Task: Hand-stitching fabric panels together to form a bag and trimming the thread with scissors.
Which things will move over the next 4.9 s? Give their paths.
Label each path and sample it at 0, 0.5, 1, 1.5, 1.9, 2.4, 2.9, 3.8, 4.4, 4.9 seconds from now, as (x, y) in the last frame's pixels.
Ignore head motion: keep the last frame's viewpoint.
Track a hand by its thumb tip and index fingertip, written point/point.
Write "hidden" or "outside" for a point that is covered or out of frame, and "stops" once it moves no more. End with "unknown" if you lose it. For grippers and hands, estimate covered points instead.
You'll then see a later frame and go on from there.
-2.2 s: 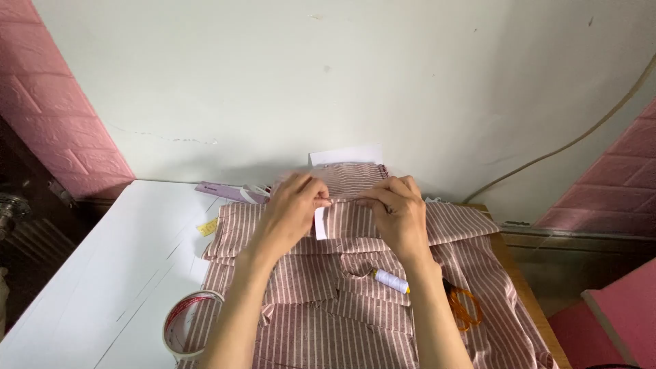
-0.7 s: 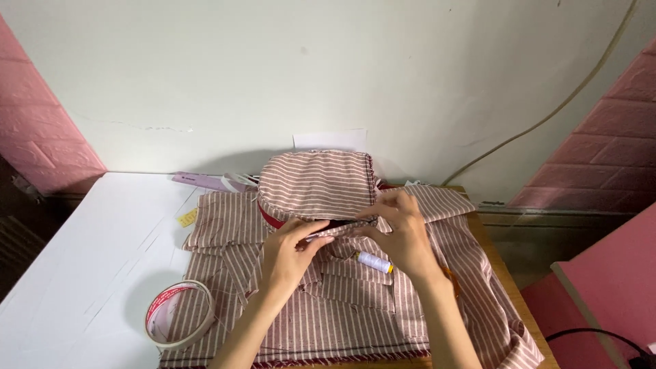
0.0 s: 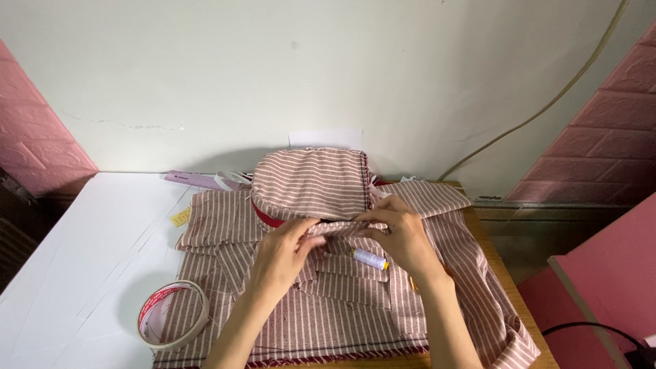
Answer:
small striped fabric strip: (334, 229) (336, 227) (335, 227) (331, 230) (329, 230) (324, 232) (317, 230) (319, 232) stops
left hand: (313, 235)/(318, 222) (303, 238)/(313, 234) (308, 233)/(315, 229) (305, 236)/(314, 227) (307, 236)/(316, 225) (307, 235)/(314, 221) (307, 240)/(306, 228) (308, 240)/(311, 238) (295, 247)/(310, 243) (299, 246)/(313, 241)
right hand: (358, 233)/(355, 220) (361, 230)/(357, 216) (355, 227)/(356, 219) (347, 229)/(352, 226) (345, 232)/(346, 228) (326, 229)/(328, 228) (331, 225)/(326, 224) (326, 232)/(325, 229) (329, 236)/(326, 236) (325, 241)/(323, 235)

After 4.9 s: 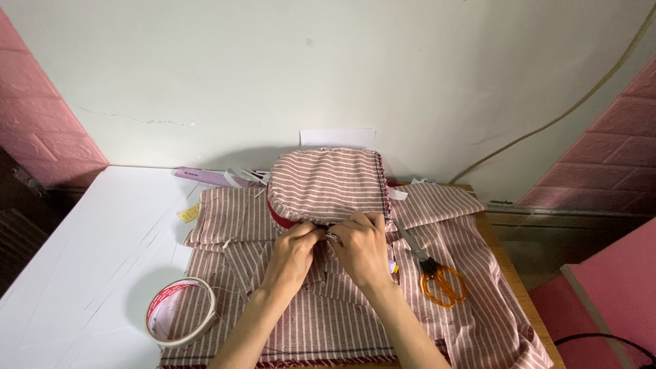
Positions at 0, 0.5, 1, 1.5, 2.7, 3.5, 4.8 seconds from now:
pink striped fabric bag with red trim: (327, 186) (327, 186) (327, 186) (327, 186) (326, 186) (327, 178) (310, 191)
small striped fabric strip: (330, 236) (335, 240) (336, 235) (360, 230) (345, 232) (343, 218) (311, 242)
left hand: (306, 247)/(320, 242) (314, 239)/(324, 242) (311, 237)/(323, 230) (325, 239)/(328, 238) (316, 223)/(320, 222) (320, 184)/(328, 187) (301, 203)/(310, 204)
right hand: (333, 242)/(331, 236) (356, 238)/(349, 236) (349, 238)/(343, 235) (387, 211)/(383, 204) (363, 218)/(359, 219) (321, 246)/(320, 242) (289, 351)/(293, 352)

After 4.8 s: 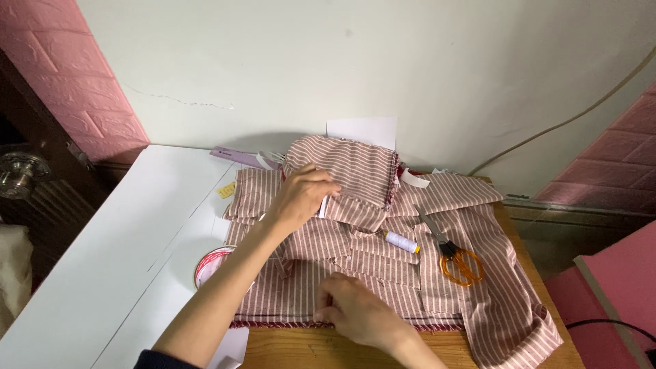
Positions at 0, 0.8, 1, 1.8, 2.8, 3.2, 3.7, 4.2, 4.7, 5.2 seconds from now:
small striped fabric strip: (353, 212) (396, 225) (396, 225) (396, 225) (396, 225) (396, 225) (396, 225) (373, 223) (379, 220) (380, 216)
sewing needle with thread: hidden (390, 198) (371, 155) hidden (293, 133) (301, 141) (403, 239) (401, 217) (399, 199) (404, 203)
left hand: (329, 186)/(338, 187) (379, 210)/(381, 209) (374, 156)/(375, 166) (311, 197)/(310, 191) (302, 143)/(307, 143) (312, 162)/(313, 154) (402, 247)/(407, 256) (321, 225)/(315, 219) (338, 224)/(331, 224) (330, 214)/(331, 214)
right hand: (319, 316)/(323, 316) (391, 198)/(398, 185) (371, 214)/(361, 217) (421, 195)/(416, 186) (359, 252)/(372, 249) (385, 257)/(400, 270) (414, 254)/(408, 239) (559, 201)/(571, 206) (417, 191)/(409, 191) (412, 204)/(410, 204)

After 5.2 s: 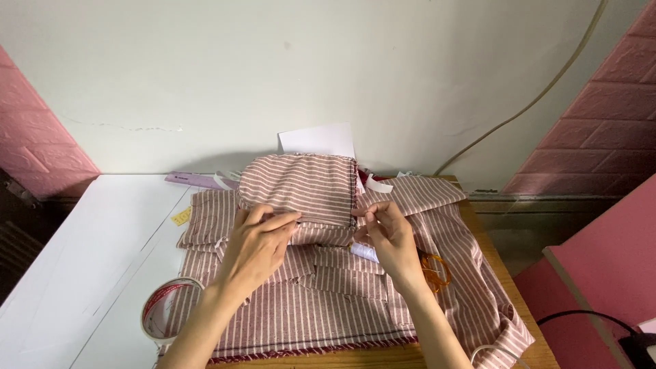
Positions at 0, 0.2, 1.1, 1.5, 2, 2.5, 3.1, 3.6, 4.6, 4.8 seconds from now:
small striped fabric strip: (323, 235) (327, 233) (345, 229) stops
sewing needle with thread: (360, 213) (365, 216) (366, 225) (365, 221) (361, 230) (363, 227) (363, 226) (360, 225) (359, 223) (354, 225)
left hand: (288, 232)/(291, 231) (297, 229)/(300, 228) (350, 230)/(340, 222) (341, 222)/(342, 221) (341, 222)/(343, 223) stops
right hand: (368, 214)/(366, 215) (378, 211)/(376, 213) (373, 217)/(370, 218) (369, 221)/(370, 221) (362, 234)/(361, 231) (369, 232)/(365, 232) (366, 233)/(364, 235) (364, 230)/(362, 233) (363, 227)/(363, 231) (352, 230)/(361, 228)

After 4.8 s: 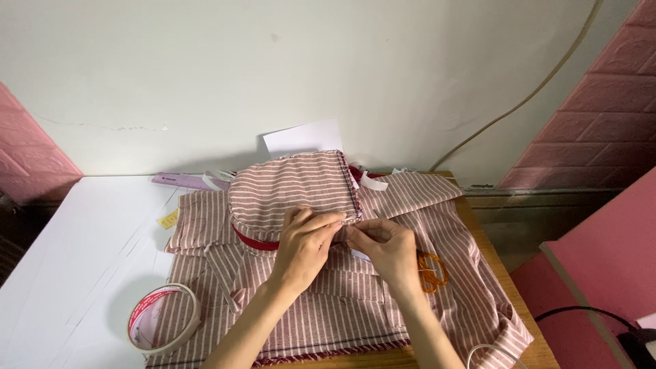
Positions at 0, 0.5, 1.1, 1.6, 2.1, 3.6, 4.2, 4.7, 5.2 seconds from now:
small striped fabric strip: (339, 233) (347, 233) (350, 237) (353, 238) (354, 238) (350, 239) stops
sewing needle with thread: (347, 224) (360, 216) (382, 204) (475, 193) (367, 237) (361, 232) (357, 236) (355, 240) (357, 231)
left hand: (336, 223)/(338, 228) (336, 228)/(338, 234) (337, 230)/(342, 235) (342, 234)/(344, 233) (341, 235)/(344, 235) (342, 233)/(346, 235) (344, 235)/(346, 236) (345, 234)/(346, 235) (337, 232)/(342, 235)
right hand: (346, 230)/(355, 228) (363, 215)/(376, 202) (425, 200)/(415, 204) (484, 195)/(483, 195) (375, 248)/(373, 239) (364, 235)/(366, 231) (360, 243)/(366, 241) (356, 250)/(357, 249) (362, 237)/(363, 237)

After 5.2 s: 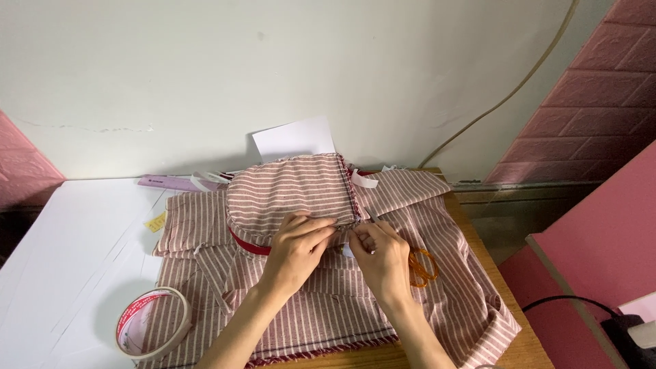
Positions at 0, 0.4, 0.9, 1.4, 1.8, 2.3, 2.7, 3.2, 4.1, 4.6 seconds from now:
sewing needle with thread: (348, 230) (355, 217) (373, 205) (356, 234) (343, 257) (360, 238) (344, 236) (342, 229) (354, 213) (356, 209)
left hand: (329, 231)/(334, 234) (329, 233)/(333, 235) (327, 235)/(332, 236) (332, 238)/(337, 231) (331, 244)/(335, 231) (325, 233)/(329, 220) (327, 234)/(331, 220) (328, 228)/(334, 226) (324, 235)/(331, 234) (323, 235)/(330, 235)
right hand: (354, 235)/(354, 235) (355, 226)/(360, 218) (376, 213)/(370, 209) (428, 279)/(441, 277) (354, 270)/(351, 261) (367, 251)/(361, 249) (347, 244)/(347, 239) (345, 237)/(347, 232) (350, 219)/(349, 217) (359, 215)/(354, 211)

